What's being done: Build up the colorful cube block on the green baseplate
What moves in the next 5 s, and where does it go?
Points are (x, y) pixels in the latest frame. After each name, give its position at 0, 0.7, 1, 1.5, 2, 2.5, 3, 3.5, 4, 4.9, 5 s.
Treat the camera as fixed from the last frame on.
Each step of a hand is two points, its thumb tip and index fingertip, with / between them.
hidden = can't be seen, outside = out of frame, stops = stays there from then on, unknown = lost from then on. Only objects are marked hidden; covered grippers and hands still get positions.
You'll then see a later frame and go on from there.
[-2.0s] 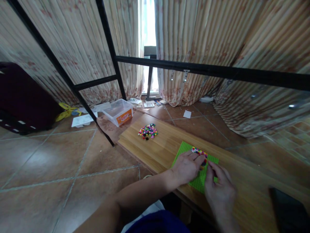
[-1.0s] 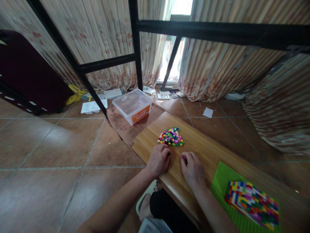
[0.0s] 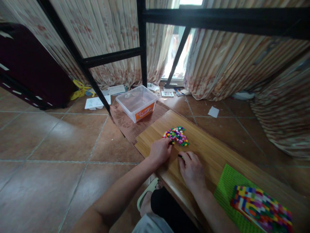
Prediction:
bunch of black, lime and pink bricks: hidden (169, 164) (173, 164) hidden hidden hidden hidden (151, 143) (155, 146) stops
left hand: (171, 146)/(172, 144) (171, 156)/(173, 160) (171, 149)/(176, 155) (156, 134)/(157, 138) (160, 138)/(162, 139) (161, 140)/(162, 139) (160, 138)/(163, 138) (145, 130)/(149, 126) (149, 132)/(151, 126) stops
right hand: (180, 156)/(178, 155) (186, 156)/(184, 157) (178, 155)/(175, 154) (175, 136)/(172, 136) (178, 143)/(177, 141) (176, 137)/(173, 134) (173, 136)/(172, 137) (156, 147)/(156, 147) (172, 144)/(170, 142) (154, 146)/(149, 142) (153, 146)/(148, 143)

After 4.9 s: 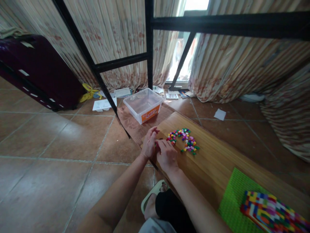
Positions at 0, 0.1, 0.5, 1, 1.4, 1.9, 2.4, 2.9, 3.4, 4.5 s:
pile of small multicolored bricks: (183, 140) (183, 140) (176, 137) (178, 138) (179, 143) (198, 154) (204, 157) (197, 157) (199, 158) (203, 157)
left hand: (154, 132)/(157, 128) (156, 133)/(159, 128) (161, 135)/(162, 130) (160, 135)/(160, 131) (169, 139)/(168, 132) (184, 134)/(177, 128) (199, 151)/(200, 147) (185, 153)/(188, 149) (192, 163)/(194, 156) (167, 151)/(159, 135)
right hand: (160, 147)/(154, 143) (159, 147)/(154, 144) (181, 137)/(180, 131) (182, 131)/(181, 126) (186, 147)/(184, 143) (204, 156)/(202, 148) (210, 162)/(205, 156) (202, 154)/(200, 152) (200, 153)/(201, 154) (179, 149)/(173, 145)

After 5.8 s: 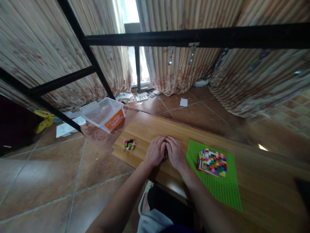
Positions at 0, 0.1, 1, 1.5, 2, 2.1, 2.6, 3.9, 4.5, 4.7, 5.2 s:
light pink brick: hidden hidden hidden hidden (144, 147) (141, 147) (136, 146) stops
small magenta brick: hidden hidden hidden hidden hidden hidden hidden (181, 168) (227, 194) (230, 191) (225, 174)
left hand: (165, 143)/(167, 139) (165, 144)/(168, 141) (160, 169)/(157, 153) (161, 168)/(158, 153) (162, 171)/(161, 156) (162, 171)/(159, 155) (160, 169)/(161, 160) (182, 170)/(181, 170) (233, 197)/(225, 197) (236, 195)/(229, 197) (220, 185)/(223, 175)
right hand: (167, 144)/(164, 140) (167, 145)/(164, 141) (192, 177)/(186, 170) (177, 159)/(174, 159) (145, 147)/(142, 145) (141, 146)/(137, 143) (181, 202)/(174, 195) (206, 209)/(199, 202) (231, 203)/(227, 194) (233, 198)/(228, 190) (230, 176)/(223, 173)

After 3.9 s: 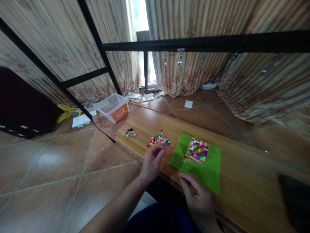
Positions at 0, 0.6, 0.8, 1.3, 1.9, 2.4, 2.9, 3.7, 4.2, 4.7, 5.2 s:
small magenta brick: (165, 149) (201, 171) (204, 170) (204, 159) (204, 157) (204, 157) (204, 156) (204, 156) hidden hidden hidden
left hand: (165, 150)/(166, 151) (204, 173)/(199, 174) (207, 172)/(203, 175) (197, 167)/(203, 159) (199, 169)/(206, 160) (201, 169)/(206, 158) (201, 169)/(206, 158) (200, 168)/(205, 159) (157, 158)/(159, 156) (155, 155)/(156, 154) (184, 159)/(185, 157)
right hand: (182, 182)/(178, 177) (202, 178)/(201, 172) (205, 174)/(203, 169) (208, 159)/(205, 160) (206, 158)/(205, 159) (208, 157)/(205, 159) (207, 155)/(205, 160) (207, 154)/(205, 160) (219, 170)/(217, 174) (211, 177)/(211, 179) (203, 174)/(200, 176)

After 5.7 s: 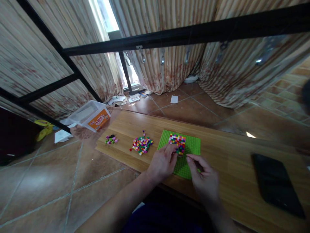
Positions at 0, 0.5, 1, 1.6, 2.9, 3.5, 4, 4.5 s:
left hand: (175, 154)/(179, 150) (178, 151)/(179, 153) (180, 152)/(181, 153) (180, 154)/(182, 154) (180, 156)/(183, 151) (139, 155)/(142, 151) (143, 158)/(141, 156) (142, 158)/(143, 158)
right hand: (188, 160)/(185, 157) (191, 156)/(188, 154) (188, 153)/(185, 153) (183, 149)/(183, 150) (184, 149)/(183, 151) (181, 162)/(181, 163) unknown

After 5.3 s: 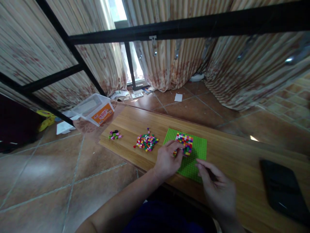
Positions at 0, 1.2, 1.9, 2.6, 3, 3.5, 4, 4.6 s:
left hand: (182, 149)/(186, 150) (185, 148)/(189, 147) (186, 148)/(189, 148) (186, 148)/(187, 148) (186, 150)/(188, 150) (188, 152)/(186, 151) (186, 152)/(187, 150) (162, 151)/(167, 147)
right hand: (199, 166)/(196, 162) (196, 155)/(194, 152) (196, 154)/(193, 151) (196, 155)/(193, 152) (197, 154)/(194, 151) (192, 152)/(189, 149) stops

